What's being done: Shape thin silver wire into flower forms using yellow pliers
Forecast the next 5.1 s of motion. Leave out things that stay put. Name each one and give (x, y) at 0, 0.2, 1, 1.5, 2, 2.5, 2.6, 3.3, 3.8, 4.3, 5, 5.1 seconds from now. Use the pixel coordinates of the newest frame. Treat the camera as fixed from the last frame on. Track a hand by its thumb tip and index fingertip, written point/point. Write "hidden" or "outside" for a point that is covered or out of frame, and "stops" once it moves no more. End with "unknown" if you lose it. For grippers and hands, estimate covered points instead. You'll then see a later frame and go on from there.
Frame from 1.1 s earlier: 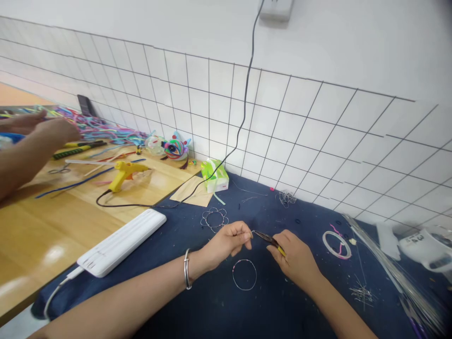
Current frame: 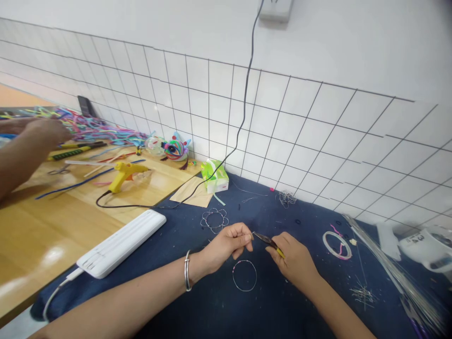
yellow-handled pliers: (273, 244) (272, 244) (272, 244) (272, 245) (265, 248) (263, 250) (264, 250) (260, 256) (260, 258) (260, 260) stops
silver wire ring with pink joint: (244, 276) (244, 276) (244, 276) (244, 276) (244, 276) (244, 276) (244, 276) (244, 276) (244, 276) (246, 279) (249, 287) (249, 287)
left hand: (252, 235)/(250, 241) (252, 235)/(250, 241) (252, 235)/(249, 241) (251, 235)/(249, 241) (249, 233)/(249, 241) (250, 234)/(249, 242) (248, 232)/(248, 236) (249, 258)/(250, 261) (248, 261)/(247, 265) (248, 264)/(248, 269) (247, 270)/(248, 273) (247, 270)/(249, 273)
right hand: (271, 248)/(274, 249) (271, 248)/(273, 249) (271, 248)/(273, 248) (270, 249)/(272, 251) (260, 251)/(263, 259) (259, 253)/(261, 259) (261, 252)/(264, 256) (255, 271)/(257, 257) (256, 276)/(260, 259) (258, 273)/(259, 259) (261, 280)/(260, 267) (262, 279)/(261, 269)

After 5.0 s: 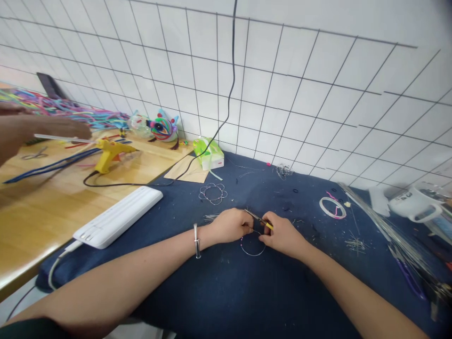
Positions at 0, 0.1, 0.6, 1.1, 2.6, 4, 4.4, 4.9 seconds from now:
silver wire ring with pink joint: (253, 243) (253, 243) (252, 244) (255, 247) (258, 251) (258, 245) (260, 242) (263, 240)
left hand: (250, 229)/(251, 233) (250, 229)/(252, 232) (251, 231)/(253, 233) (252, 231)/(253, 235) (251, 232)/(255, 237) (252, 231)/(257, 232) (256, 228)/(259, 228) (259, 226)/(261, 226)
right hand: (264, 237)/(263, 227) (265, 237)/(264, 228) (267, 234)/(263, 226) (267, 236)/(263, 227) (269, 235)/(263, 227) (272, 233)/(267, 225) (273, 231)/(268, 222) (272, 225)/(268, 218)

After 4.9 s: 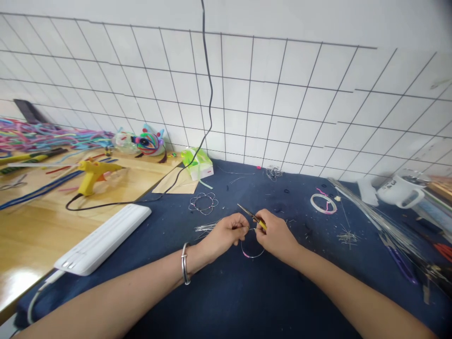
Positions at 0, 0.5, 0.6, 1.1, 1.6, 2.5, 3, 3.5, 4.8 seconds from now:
yellow-handled pliers: (257, 220) (253, 224) (253, 224) (256, 221) (254, 223) (263, 213) (259, 214) (259, 218) (253, 192)
silver wire ring with pink joint: (253, 244) (251, 244) (251, 244) (255, 241) (250, 241) (240, 212) (242, 210) (243, 216) (228, 196)
left hand: (247, 230)/(249, 230) (247, 231)/(248, 229) (246, 231)/(247, 228) (243, 229)/(248, 231) (241, 230)/(242, 234) (233, 203)/(239, 207) (235, 208)/(238, 211) (236, 212)/(239, 215) (219, 190)/(229, 189)
right hand: (261, 228)/(256, 222) (261, 231)/(254, 225) (261, 231)/(255, 225) (261, 227)/(256, 222) (257, 229)/(252, 224) (261, 216)/(260, 211) (260, 220)/(260, 211) (260, 224)/(261, 213) (253, 196)/(254, 190)

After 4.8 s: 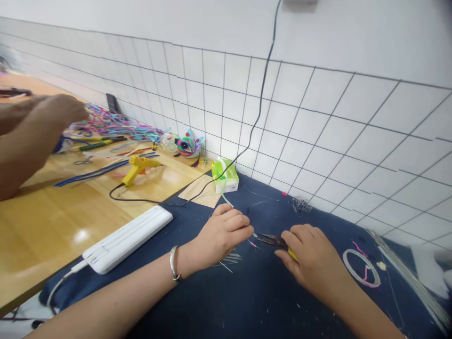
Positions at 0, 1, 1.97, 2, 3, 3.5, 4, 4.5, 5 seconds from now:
yellow-handled pliers: (282, 244) (271, 236) (270, 236) (270, 236) (272, 236) (274, 234) stops
short silver wire piece: hidden hidden hidden hidden (246, 229) (248, 228) (248, 227) (248, 225) (249, 220)
left hand: (244, 231)/(255, 232) (241, 227)/(252, 229) (239, 227)/(250, 231) (239, 227)/(249, 232) (239, 223)/(250, 224) (245, 224)/(251, 226) (246, 229)/(253, 222) (246, 227)/(252, 223) (251, 240)/(260, 230)
right hand: (281, 250)/(283, 241) (271, 240)/(272, 232) (272, 241)/(272, 232) (272, 241)/(272, 232) (272, 241)/(273, 236) (273, 238)/(274, 232) (274, 237)/(275, 230) (274, 239)/(275, 231) (269, 241)/(268, 236)

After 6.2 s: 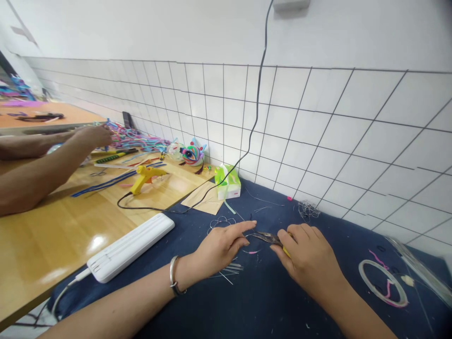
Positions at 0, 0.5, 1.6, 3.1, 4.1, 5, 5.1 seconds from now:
yellow-handled pliers: (278, 241) (278, 240) (276, 238) (249, 280) (253, 279) (260, 281) (260, 280)
silver wire ring with pink joint: (250, 244) (251, 243) (246, 240) (235, 240) (245, 249) (250, 253) (251, 253)
short silver wire piece: (244, 220) (244, 220) (250, 231) (244, 233) (247, 242) hidden hidden
left hand: (244, 241)/(255, 223) (244, 240)/(254, 222) (243, 233)/(252, 226) (238, 234)/(239, 236) (243, 243)/(242, 246) (246, 249)/(246, 254) (246, 249)/(249, 253)
right hand: (279, 245)/(280, 235) (280, 244)/(280, 233) (279, 244)/(279, 233) (260, 269)/(243, 285) (262, 274)/(247, 286) (268, 271)/(254, 286) (268, 271)/(254, 286)

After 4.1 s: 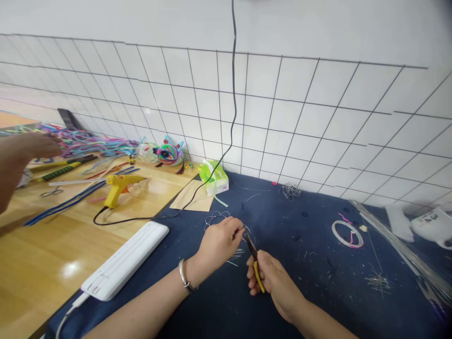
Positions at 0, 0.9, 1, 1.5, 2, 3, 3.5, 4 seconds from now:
silver wire ring with pink joint: (244, 234) (249, 237) (250, 237) (255, 230) (253, 231) (258, 228) (255, 233) (260, 228)
left hand: (241, 230)/(241, 233) (245, 234)/(245, 238) (246, 234)/(248, 237) (245, 235)/(247, 237) (244, 234)/(247, 235) (245, 233)/(248, 235) (245, 236)/(249, 237) (245, 237)/(248, 243)

